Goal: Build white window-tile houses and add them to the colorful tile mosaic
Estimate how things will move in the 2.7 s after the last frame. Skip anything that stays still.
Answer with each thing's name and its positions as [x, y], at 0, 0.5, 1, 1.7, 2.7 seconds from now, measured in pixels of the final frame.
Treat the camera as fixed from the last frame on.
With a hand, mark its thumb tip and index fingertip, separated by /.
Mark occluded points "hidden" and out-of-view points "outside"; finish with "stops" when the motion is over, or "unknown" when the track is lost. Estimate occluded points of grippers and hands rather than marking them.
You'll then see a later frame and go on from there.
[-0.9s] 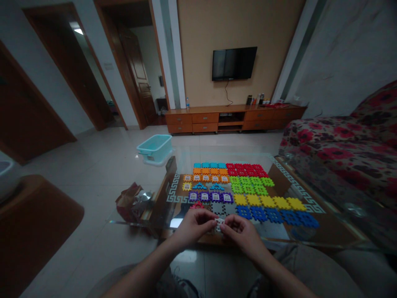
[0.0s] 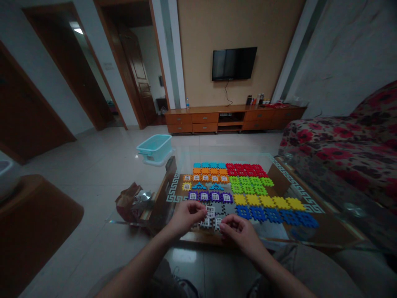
white window tile: [210, 213] [179, 202] [183, 202] stops
left hand: [208, 211]/[205, 214] [177, 203]/[175, 206] [180, 203]/[178, 206] [177, 203]/[177, 204] [180, 206]/[182, 201]

